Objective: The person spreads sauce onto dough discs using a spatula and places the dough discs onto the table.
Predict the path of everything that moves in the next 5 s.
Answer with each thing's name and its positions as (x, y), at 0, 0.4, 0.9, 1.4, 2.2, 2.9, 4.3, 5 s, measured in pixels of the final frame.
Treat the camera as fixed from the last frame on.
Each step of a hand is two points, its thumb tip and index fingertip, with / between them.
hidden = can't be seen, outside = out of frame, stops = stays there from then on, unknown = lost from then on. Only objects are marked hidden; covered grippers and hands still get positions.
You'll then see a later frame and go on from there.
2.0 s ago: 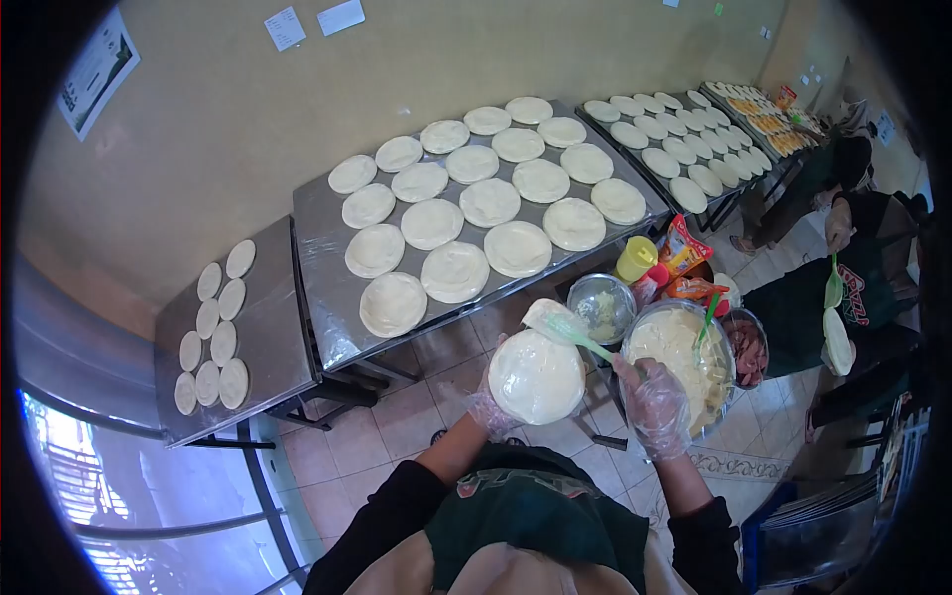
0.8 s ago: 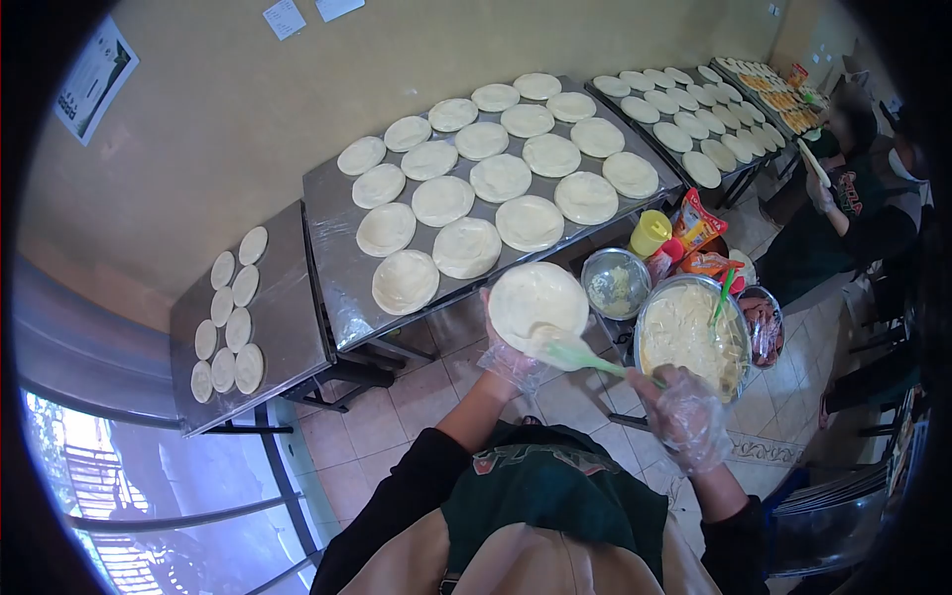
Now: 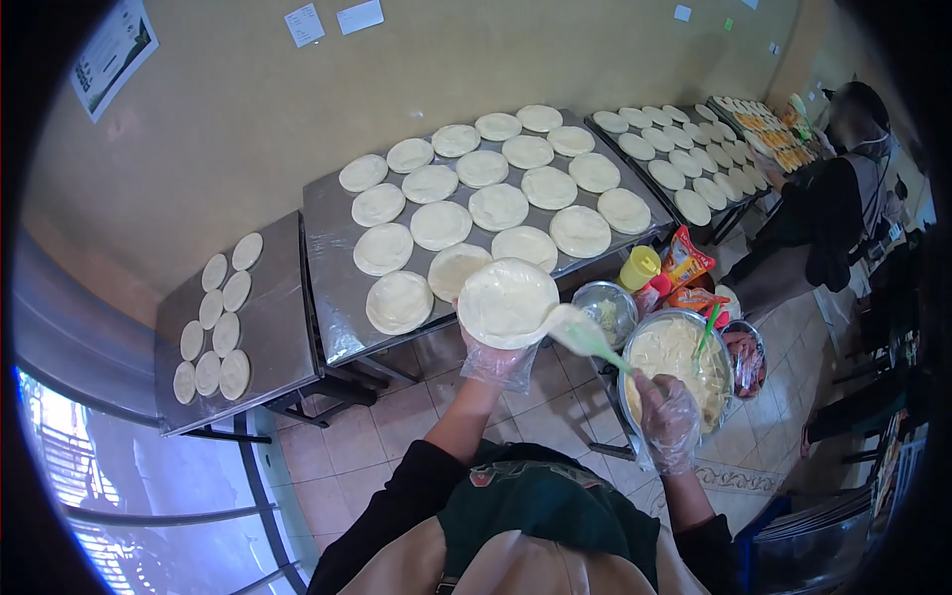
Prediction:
light green spatula: (595, 344) (579, 310) (465, 292) (362, 256) (344, 209) (394, 224) (559, 280) (652, 413)
dough disc: (507, 303) (480, 317) (410, 328) (331, 308) (313, 259) (317, 190) stops
dough disc: (234, 373) (234, 373) (234, 373) (234, 373) (234, 373) (234, 373) (231, 344) (527, 366)
left hand: (456, 299)/(498, 273) (425, 313)/(467, 284) (359, 322)/(398, 298) (295, 302)/(320, 286) (289, 255)/(304, 240) (278, 204)/(304, 189) (211, 353)/(221, 348) (507, 333)/(549, 324)
right hand: (648, 392)/(641, 376) (624, 363)/(620, 344) (525, 330)/(515, 314) (404, 280)/(395, 268) (373, 230)/(369, 219) (410, 256)/(411, 249) (545, 340)/(555, 325) (656, 427)/(656, 424)

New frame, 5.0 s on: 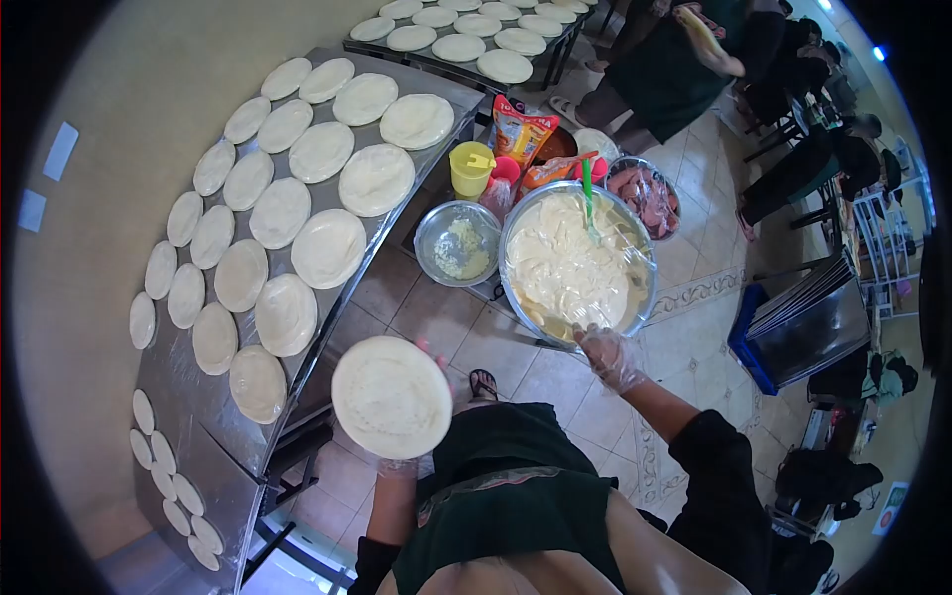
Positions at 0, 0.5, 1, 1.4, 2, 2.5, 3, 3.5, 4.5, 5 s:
light green spatula: (570, 327) (557, 328) (570, 333) (563, 333) (503, 327) (481, 378) (440, 372) (449, 375) (477, 274) (436, 288)
dough disc: (391, 396) (419, 394) (430, 376) (448, 351) (468, 333) (433, 335) (428, 335) (422, 323) (425, 341) (437, 354)
left hand: (345, 383)/(380, 343) (375, 375)/(433, 347) (384, 354)/(437, 328) (420, 333)/(455, 318) (421, 316)/(471, 296) (375, 324)/(441, 292) (371, 328)/(433, 294) (386, 317)/(423, 286) (388, 321)/(434, 294) (398, 325)/(449, 304)
right hand: (582, 342)/(580, 335) (580, 339)/(579, 339) (594, 340)/(589, 340) (591, 346)/(586, 346) (551, 364)/(547, 351) (541, 394)/(526, 387) (519, 388)/(502, 381) (536, 397)/(518, 384) (549, 323)/(530, 307) (537, 310)/(500, 299)

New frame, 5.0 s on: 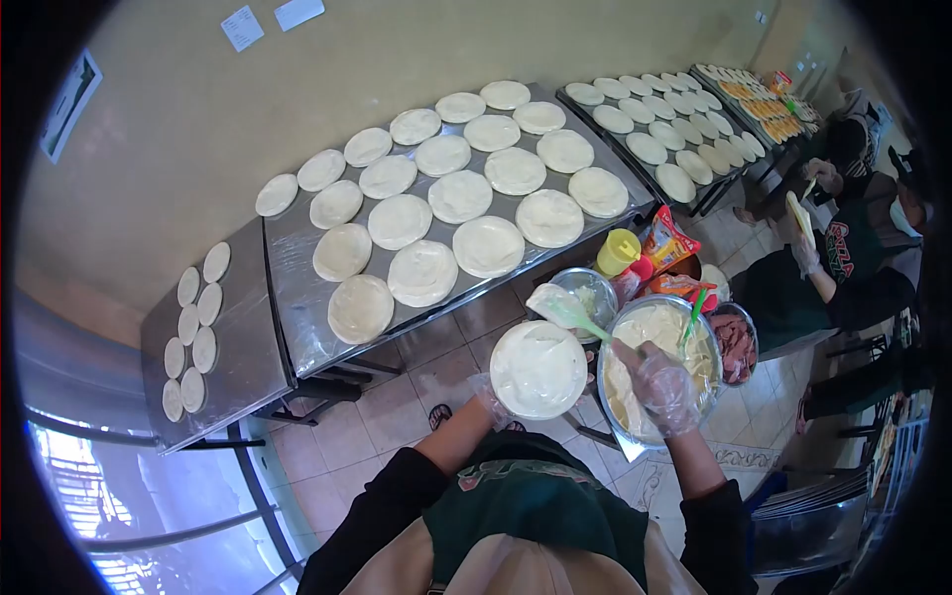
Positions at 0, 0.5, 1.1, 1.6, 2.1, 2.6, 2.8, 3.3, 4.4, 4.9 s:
light green spatula: (574, 317) (556, 330) (602, 324) (619, 339) (588, 365) (569, 366) (589, 367) (630, 421) (595, 374) (545, 368)
dough disc: (537, 369) (538, 365) (546, 360) (550, 365) (552, 359) (542, 338) (541, 337) (538, 357) (549, 359) (547, 357)
left hand: (529, 328)/(573, 335) (514, 321)/(562, 321) (530, 333)/(566, 328) (541, 338)/(572, 336) (537, 335)/(571, 332) (520, 313)/(560, 314) (531, 314)/(559, 312) (530, 324)/(573, 334) stops
right hand: (634, 370)/(615, 348) (626, 389)/(604, 362) (644, 386)/(636, 362) (647, 404)/(645, 384) (629, 424)/(624, 406) (602, 437)/(598, 413) (599, 439)/(601, 413) (640, 445)/(639, 441) (622, 422)/(620, 410) (594, 412)/(586, 395)

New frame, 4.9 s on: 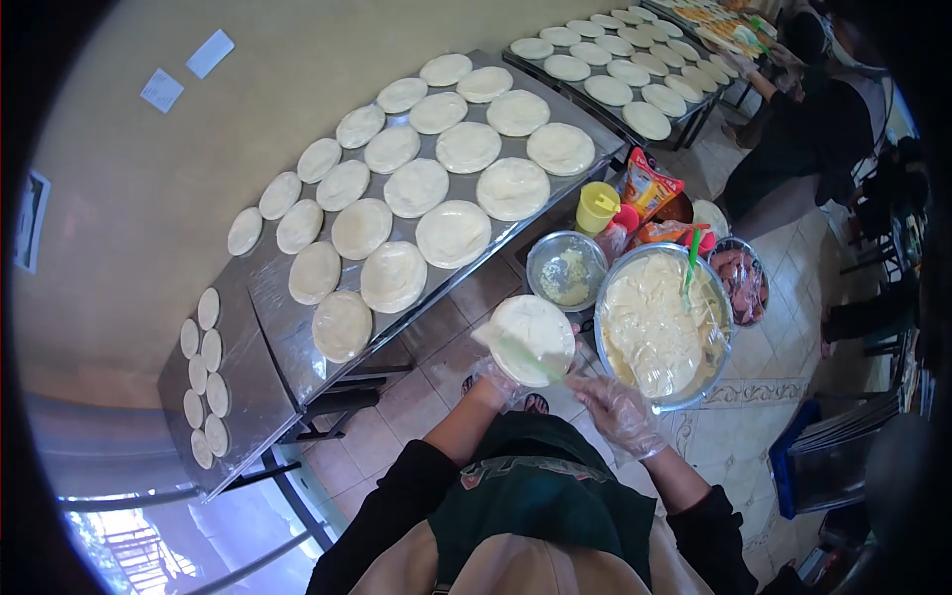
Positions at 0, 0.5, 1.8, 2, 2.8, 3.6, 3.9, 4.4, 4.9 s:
light green spatula: (524, 358) (519, 345) (529, 351) (556, 299) (440, 370) (297, 314) (265, 345) (248, 341) (254, 333)
dough disc: (531, 341) (500, 330) (464, 316) (467, 318) (431, 350) (326, 370) (311, 379) (299, 382) (304, 374)
left hand: (501, 311)/(556, 309) (478, 308)/(525, 300) (430, 305)/(464, 273) (435, 303)/(469, 273) (387, 344)/(418, 313) (289, 383)/(295, 351) (304, 380)/(286, 353) (257, 385)/(266, 358) (267, 385)/(272, 357)
right hand: (585, 397)/(573, 381) (585, 384)/(574, 366) (609, 384)/(588, 371) (618, 354)/(602, 335) (533, 377)/(493, 374) (346, 320)/(324, 312) (310, 335)/(279, 337) (288, 326)/(261, 334) (295, 315)/(268, 322)

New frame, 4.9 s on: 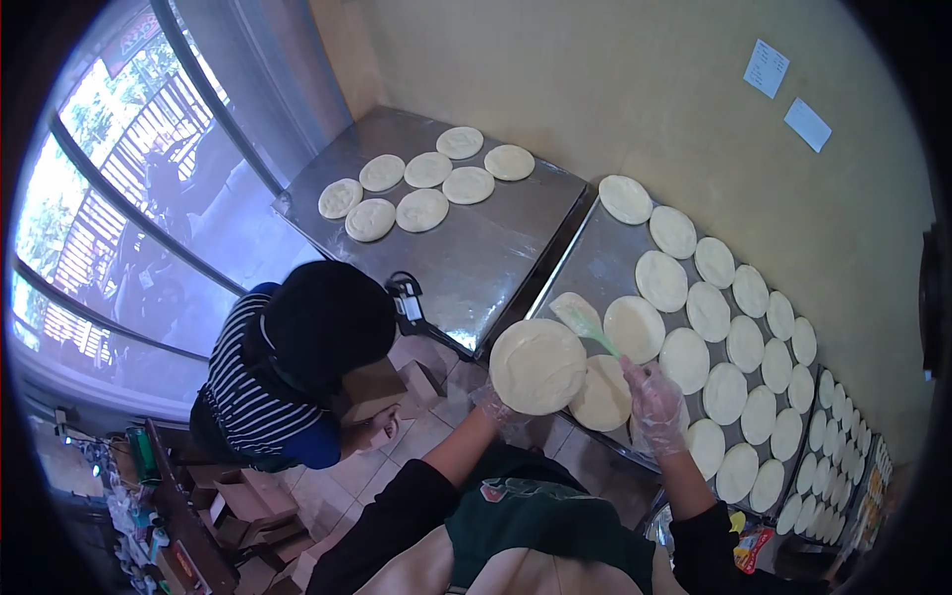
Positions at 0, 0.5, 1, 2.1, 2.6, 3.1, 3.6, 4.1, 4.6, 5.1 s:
light green spatula: (591, 327) (601, 324) (612, 341) (673, 307) (643, 270) (599, 252) (655, 334) outside outside outside
dough disc: (537, 366) (537, 356) (538, 345) (604, 252) (612, 245) stops
dough disc: (421, 210) (421, 210) (421, 210) (421, 210) (421, 210) (429, 224) (459, 254) (621, 534) (595, 555) (581, 549)
left hand: (524, 347)/(552, 335) (513, 341)/(543, 329) (499, 329)/(530, 311) (552, 211)/(572, 224) (450, 179)/(431, 172) (426, 220)/(410, 218) (427, 244)/(451, 246) (629, 500)/(649, 520) (606, 528)/(619, 548) (592, 523)/(604, 542)
right hand: (633, 382)/(623, 360) (637, 384)/(629, 361) (632, 406)/(635, 386) (665, 369)/(674, 355) (638, 326)/(646, 310) (603, 299)/(608, 285) (629, 400)/(637, 378) outside outside outside

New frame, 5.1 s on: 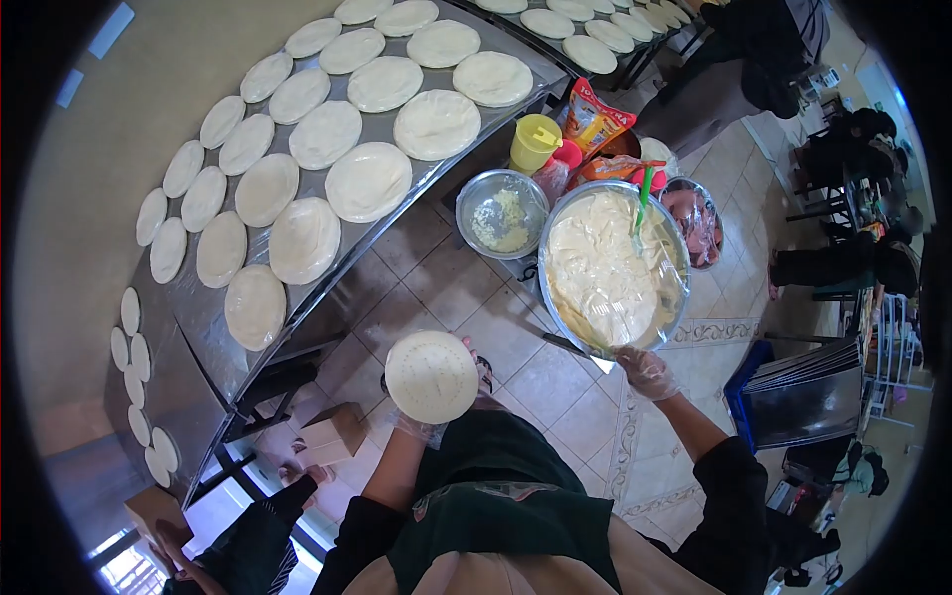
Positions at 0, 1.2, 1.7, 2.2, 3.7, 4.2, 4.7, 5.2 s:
light green spatula: (586, 336) (516, 317) (368, 351) (224, 388) (146, 341) (147, 386) (153, 373) (159, 373)
dough disc: (431, 376) (485, 321) (342, 367) (212, 423) (162, 410) (191, 397) stops
left hand: (408, 349)/(449, 334) (455, 294)/(498, 281) (310, 351)/(339, 318) (193, 419)/(190, 382) (148, 407)/(149, 374) (180, 401)/(181, 369) stops
right hand: (619, 359)/(614, 351) (566, 366)/(559, 349) (438, 382)/(423, 370) (293, 392)/(256, 394) (191, 346)/(162, 345) (171, 350)/(147, 365) (187, 341)/(161, 357) (199, 352)/(171, 360)

